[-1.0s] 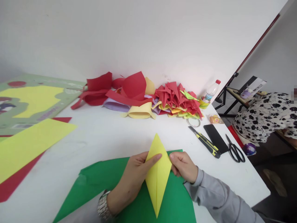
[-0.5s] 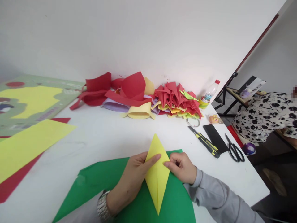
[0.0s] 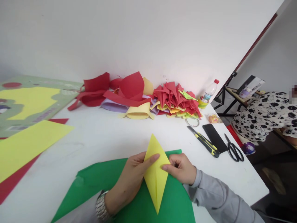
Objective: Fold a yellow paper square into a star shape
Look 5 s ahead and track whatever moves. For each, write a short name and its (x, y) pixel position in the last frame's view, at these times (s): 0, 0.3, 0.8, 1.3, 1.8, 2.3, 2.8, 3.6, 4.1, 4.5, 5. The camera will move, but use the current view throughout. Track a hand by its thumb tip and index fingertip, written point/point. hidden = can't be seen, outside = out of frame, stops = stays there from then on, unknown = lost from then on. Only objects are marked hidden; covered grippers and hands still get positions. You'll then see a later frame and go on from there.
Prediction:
folded yellow origami paper: (156, 170) (155, 167) (155, 163) (155, 164) (152, 159) (151, 163) (152, 171) (152, 170) stops
left hand: (161, 155)/(161, 160) (159, 151)/(160, 155) (157, 148)/(157, 151) (158, 149)/(158, 152) (153, 144)/(152, 145) (157, 147)/(155, 153) (152, 156)/(161, 147) (159, 179)/(161, 149) (159, 179)/(161, 149) (159, 179)/(162, 149) (159, 173)/(158, 143)
right hand: (161, 167)/(173, 171) (158, 170)/(171, 173) (156, 172)/(172, 176) (158, 164)/(170, 175) (155, 174)/(169, 178) (163, 163)/(167, 165) (156, 174)/(155, 161) (150, 209)/(156, 161) (148, 194)/(156, 163) (146, 212)/(155, 165) (152, 188)/(157, 161)

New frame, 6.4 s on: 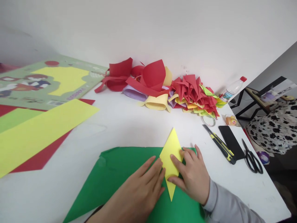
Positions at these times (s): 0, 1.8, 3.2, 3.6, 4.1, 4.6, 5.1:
folded yellow origami paper: (171, 161) (170, 165) (171, 170) (171, 168) (171, 169) (168, 172) (164, 174)
left hand: (166, 187)/(167, 175) (169, 201)/(170, 198) (170, 185)/(174, 170) (169, 184)/(172, 173) (168, 186)/(171, 175) (160, 170)/(164, 164) (159, 162)/(158, 137)
right hand: (167, 177)/(170, 157) (173, 169)/(170, 163) (165, 160)/(166, 140) (165, 152)/(164, 136) (165, 152)/(161, 142) (165, 152)/(168, 136) (167, 153)/(166, 150)

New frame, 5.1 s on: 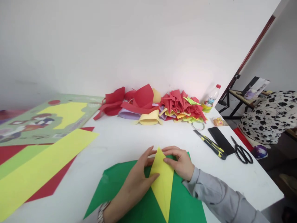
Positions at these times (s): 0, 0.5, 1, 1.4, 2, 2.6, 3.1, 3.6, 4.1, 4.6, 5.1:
folded yellow origami paper: (162, 180) (157, 183) (161, 194) (160, 197) (162, 202) (164, 207) (160, 209) (162, 205) (170, 190) (173, 187) (158, 199)
left hand: (156, 170)/(154, 148) (161, 168)/(159, 155) (167, 174)/(162, 184) (166, 176)/(153, 189) (167, 173)/(160, 187) (164, 174)/(156, 190) (164, 172)/(163, 182) (163, 173)/(160, 184) (163, 173)/(159, 185) (165, 177)/(157, 191) (170, 180)/(167, 184)
right hand: (162, 160)/(161, 158) (161, 165)/(162, 159) (162, 162)/(161, 168) (163, 162)/(164, 166) (163, 163)/(165, 169) (160, 165)/(165, 172) (160, 166)/(166, 171) (165, 157)/(170, 165) (175, 145)/(178, 153) (175, 145)/(179, 152) (171, 151)/(168, 161)

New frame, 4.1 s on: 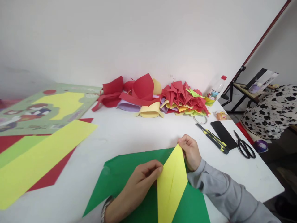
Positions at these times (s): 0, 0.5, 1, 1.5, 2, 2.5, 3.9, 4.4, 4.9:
folded yellow origami paper: (172, 183) (175, 180) (160, 191) (161, 190) (165, 178) (162, 188) (160, 193) stops
left hand: (165, 166)/(161, 178) (168, 170)/(159, 184) (172, 173)/(169, 177) (174, 179)/(169, 183) unknown
right hand: (177, 139)/(180, 147) (178, 138)/(181, 145) (174, 145)/(169, 154) (166, 151)/(170, 158) (164, 156)/(166, 163) (156, 173)/(163, 176) (157, 171)/(168, 171) (157, 168)/(164, 172) (158, 169)/(165, 172)

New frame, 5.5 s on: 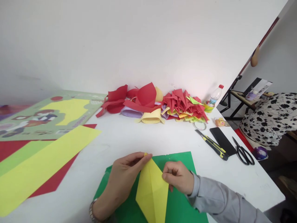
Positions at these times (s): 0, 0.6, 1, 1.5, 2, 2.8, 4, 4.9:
folded yellow origami paper: (152, 191) (153, 184) (155, 183) (154, 180) (155, 181) (163, 167) (158, 182) (155, 197)
left hand: (155, 156)/(149, 163) (148, 151)/(144, 154) (163, 167)/(158, 169) (160, 165)/(157, 168) (167, 174)/(162, 175) (162, 165)/(161, 165) (153, 153)/(154, 158) (160, 160)/(153, 171)
right hand: (159, 177)/(165, 180) (160, 167)/(165, 173) (162, 167)/(166, 173) (161, 170)/(168, 176) (160, 173)/(167, 178) (166, 161)/(164, 164) (160, 171)/(170, 176) (155, 187)/(154, 194)

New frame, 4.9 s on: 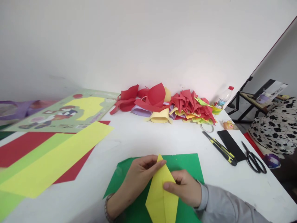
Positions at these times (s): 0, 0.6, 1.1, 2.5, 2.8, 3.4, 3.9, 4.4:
folded yellow origami paper: (162, 197) (166, 194) (166, 196) (176, 185) (175, 185) (171, 196) (171, 172) (169, 174)
left hand: (168, 159)/(161, 171) (166, 158)/(162, 169) (164, 157)/(158, 170) (176, 182)/(166, 186) (176, 184)/(168, 189) (177, 182)/(163, 192) (163, 154)/(173, 161) (167, 161)/(168, 161)
right hand: (164, 187)/(161, 193) (169, 169)/(171, 178) (167, 172)/(173, 180) (177, 157)/(180, 167) (176, 157)/(180, 168) (175, 159)/(177, 170) (177, 158)/(177, 158) (176, 159)/(175, 169)

